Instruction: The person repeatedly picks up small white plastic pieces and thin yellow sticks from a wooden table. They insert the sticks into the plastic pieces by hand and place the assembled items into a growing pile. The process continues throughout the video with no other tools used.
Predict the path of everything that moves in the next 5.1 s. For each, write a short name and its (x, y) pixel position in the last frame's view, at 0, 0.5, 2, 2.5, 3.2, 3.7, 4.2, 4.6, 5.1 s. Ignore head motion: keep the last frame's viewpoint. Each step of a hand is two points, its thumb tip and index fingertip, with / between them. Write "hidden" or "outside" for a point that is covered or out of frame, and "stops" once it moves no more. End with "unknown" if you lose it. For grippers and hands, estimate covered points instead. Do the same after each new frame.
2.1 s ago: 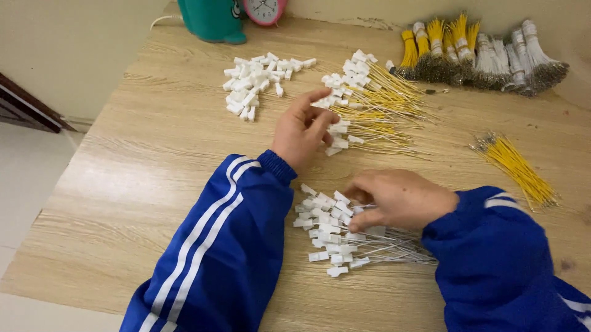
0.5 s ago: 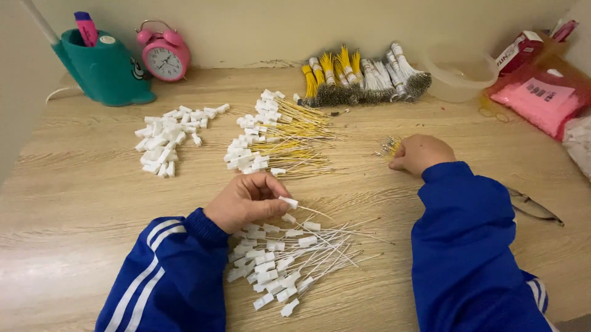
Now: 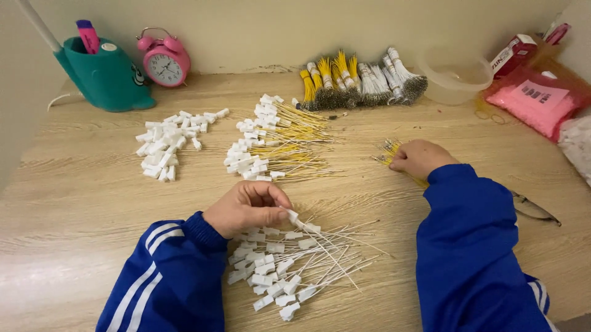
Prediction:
white plastic connector with white wire: (293, 216) (289, 204) (272, 175) (271, 175) (266, 166) (265, 164) (264, 164) (264, 165) (270, 168)
small bunch of yellow wires: (392, 150) (407, 134) (267, 156) (275, 154) (281, 153) (281, 156) (282, 156) (284, 157) (290, 157)
left hand: (290, 220)/(292, 207) (284, 206)/(284, 195) (263, 162)/(264, 164) (263, 163)/(264, 162) (259, 164)/(268, 156) (255, 162)/(265, 157) (257, 162)/(263, 157) (257, 162)/(265, 157) (264, 169)/(267, 161)
right hand: (389, 164)/(398, 167) (408, 135)/(411, 142) (277, 161)/(278, 163) (270, 155)/(284, 168) (275, 156)/(284, 165) (272, 160)/(278, 159) (279, 163)/(284, 161) (278, 164)/(284, 161) (285, 164)/(290, 166)

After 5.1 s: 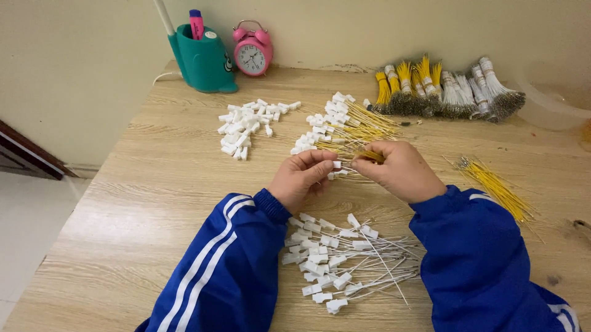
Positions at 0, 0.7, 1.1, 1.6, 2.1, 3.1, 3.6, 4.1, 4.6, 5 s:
white plastic connector with white wire: (337, 165) (338, 166) (338, 166) (337, 167) (336, 166) (336, 166) (337, 164) (337, 164) (313, 154) hidden
small bunch of yellow wires: (371, 156) (367, 155) (371, 153) (370, 157) (370, 155) (364, 159) (361, 158) (360, 160) (381, 133) (352, 149)
left hand: (331, 164)/(334, 157) (334, 167)/(334, 158) (333, 167)/(334, 159) (331, 165)/(334, 158) (330, 163)/(334, 157) (329, 165)/(332, 158) (331, 164)/(332, 157) (331, 164)/(333, 157) (320, 159)/(317, 141) (327, 153)/(330, 150)
right hand: (355, 163)/(359, 166) (346, 162)/(354, 169) (348, 163)/(357, 166) (349, 167)/(352, 168) (349, 165)/(355, 167) (352, 164)/(355, 169) (353, 165)/(354, 165) (347, 162)/(350, 166) (380, 134)/(377, 134) (356, 151)/(356, 166)

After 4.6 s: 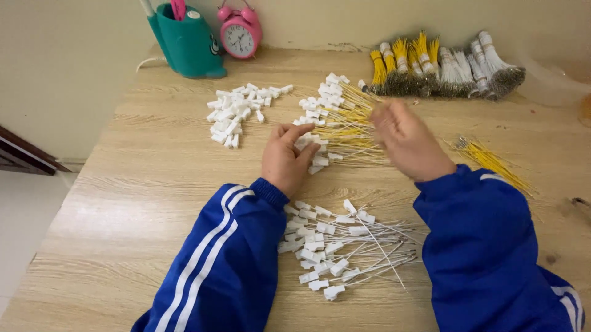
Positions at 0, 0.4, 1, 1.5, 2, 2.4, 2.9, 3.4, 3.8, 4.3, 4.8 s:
small bunch of yellow wires: (377, 115) (348, 133) (349, 139) (368, 126) (371, 128) (365, 143) (366, 143) (364, 143) stops
white plastic connector with white wire: (350, 207) (350, 207) (350, 207) (351, 205) (339, 171) (331, 156) (331, 154) stops
left hand: (314, 144)/(311, 126) (322, 138)/(325, 135) (332, 146)/(332, 141) (351, 210)/(358, 199) (339, 177)/(345, 167) (326, 156)/(331, 148) (325, 155)/(330, 148) (328, 154)/(332, 147) (327, 153)/(330, 145) (327, 152)/(331, 143) (323, 151)/(327, 143)
right hand: (376, 117)/(373, 117) (351, 135)/(352, 151) (342, 146)/(352, 157) (354, 125)/(366, 146) (353, 134)/(362, 144) (345, 154)/(366, 163) (351, 154)/(365, 162) (354, 151)/(366, 158) (350, 151)/(363, 156) (353, 147)/(364, 153) (352, 148)/(359, 153)

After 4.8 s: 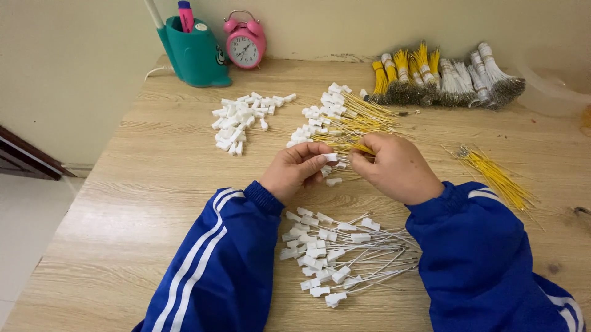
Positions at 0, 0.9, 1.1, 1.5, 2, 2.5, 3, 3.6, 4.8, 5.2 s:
small bunch of yellow wires: (363, 148) (356, 150) (354, 149) (367, 132) (382, 119) (375, 128) (367, 142) (359, 148) (367, 144) (361, 149)
white plastic connector with white wire: (370, 224) (370, 224) (370, 224) (370, 224) (370, 224) (375, 227) (342, 160) (338, 163) stops
left hand: (324, 158)/(328, 150) (329, 160)/(331, 152) (331, 161)/(333, 153) (332, 155)/(334, 147) (353, 183)/(355, 164) (375, 229)/(376, 223) (338, 155)/(345, 148) (338, 151)/(338, 150) stops
right hand: (353, 155)/(360, 160) (349, 156)/(353, 158) (349, 156)/(353, 159) (361, 135)/(362, 152) (379, 114)/(377, 122) (371, 131)/(373, 137) (357, 144)/(363, 149) (353, 156)/(355, 158) (345, 155)/(349, 156) (348, 150)/(343, 146)

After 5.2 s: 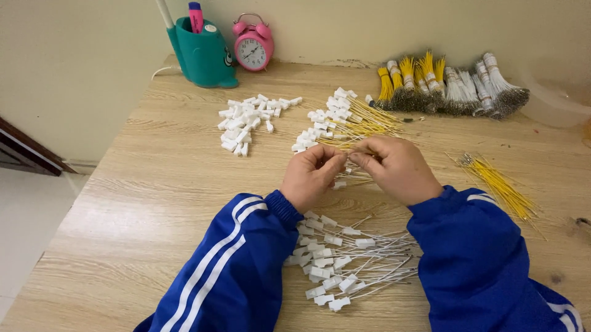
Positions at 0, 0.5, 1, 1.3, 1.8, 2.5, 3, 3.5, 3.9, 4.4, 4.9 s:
small bunch of yellow wires: (368, 154) (368, 151) (373, 150) (375, 150) (378, 148) (376, 151) (370, 153) (360, 150) (368, 146) (400, 124) (393, 126)
white plastic connector with white wire: (344, 169) (344, 167) (340, 155) (341, 155) (339, 155) (342, 158) (345, 161) (344, 159) (335, 155) hidden hidden
left hand: (344, 158)/(344, 157) (342, 157)/(345, 157) (334, 153)/(340, 145) (334, 155)/(339, 143) (335, 158)/(339, 145) (335, 158)/(342, 150) (338, 161)/(343, 153) (336, 160)/(341, 151) (327, 155)/(333, 147) (360, 222)/(367, 206) (361, 235)/(360, 225)
right hand: (354, 154)/(349, 150) (354, 151)/(353, 154) (361, 149)/(363, 159) (358, 153)/(363, 159) (359, 151)/(364, 157) (364, 156)/(367, 159) (361, 158)/(363, 157) (359, 155)/(365, 162) (364, 144)/(363, 149) (403, 114)/(398, 123) (388, 126)/(388, 139)

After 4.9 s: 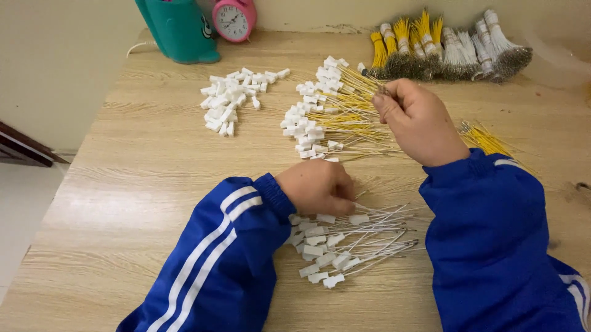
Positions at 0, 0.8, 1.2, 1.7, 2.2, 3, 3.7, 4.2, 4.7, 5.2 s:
small bunch of yellow wires: (385, 94) (377, 102) (362, 130) (428, 94) (418, 100) (358, 121) (349, 127) (356, 118) (352, 125) (354, 124)
white plastic connector with white wire: (346, 204) (343, 174) (335, 150) (327, 134) (319, 125) (322, 122) (328, 142) (330, 138) (331, 143) (333, 135)
left hand: (354, 211)/(354, 201) (366, 189)/(371, 179) (346, 158)/(353, 156) (326, 141)/(334, 132) (316, 127)/(322, 120) (315, 117)/(321, 110) (325, 123)/(329, 126) stops
right hand: (380, 94)/(381, 109) (370, 107)/(369, 110) (332, 137)/(334, 142) (407, 76)/(409, 94) (403, 84)/(399, 95) (352, 115)/(350, 136) (350, 127)/(352, 141) (351, 114)/(356, 131) (339, 131)/(348, 142) (338, 128)/(354, 142)

